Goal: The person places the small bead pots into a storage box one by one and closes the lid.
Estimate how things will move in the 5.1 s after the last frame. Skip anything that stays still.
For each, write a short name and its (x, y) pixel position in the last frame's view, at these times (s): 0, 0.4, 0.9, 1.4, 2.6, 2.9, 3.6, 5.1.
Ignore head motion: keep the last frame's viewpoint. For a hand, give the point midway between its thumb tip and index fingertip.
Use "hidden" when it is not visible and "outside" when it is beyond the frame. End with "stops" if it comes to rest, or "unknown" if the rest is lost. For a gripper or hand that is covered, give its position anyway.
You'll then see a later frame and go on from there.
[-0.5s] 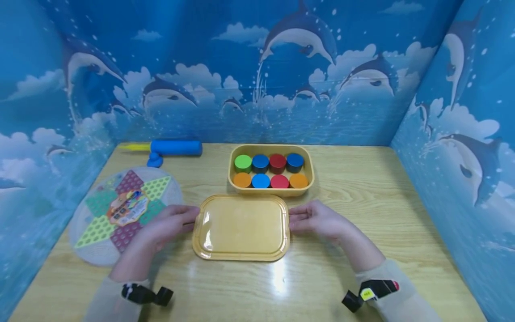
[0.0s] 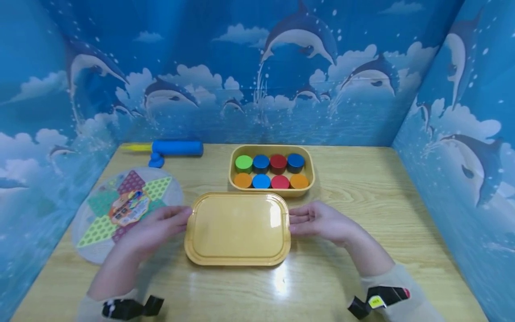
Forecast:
yellow plastic box lid: (238, 228) (243, 203) (258, 165) (268, 157) (275, 144) (276, 139) (275, 154) (271, 161)
left hand: (189, 210) (192, 184) (210, 151) (222, 143) (219, 140) (222, 142) (240, 159) (239, 168)
right hand: (286, 221) (295, 194) (308, 156) (310, 147) (328, 135) (325, 128) (316, 156) (304, 167)

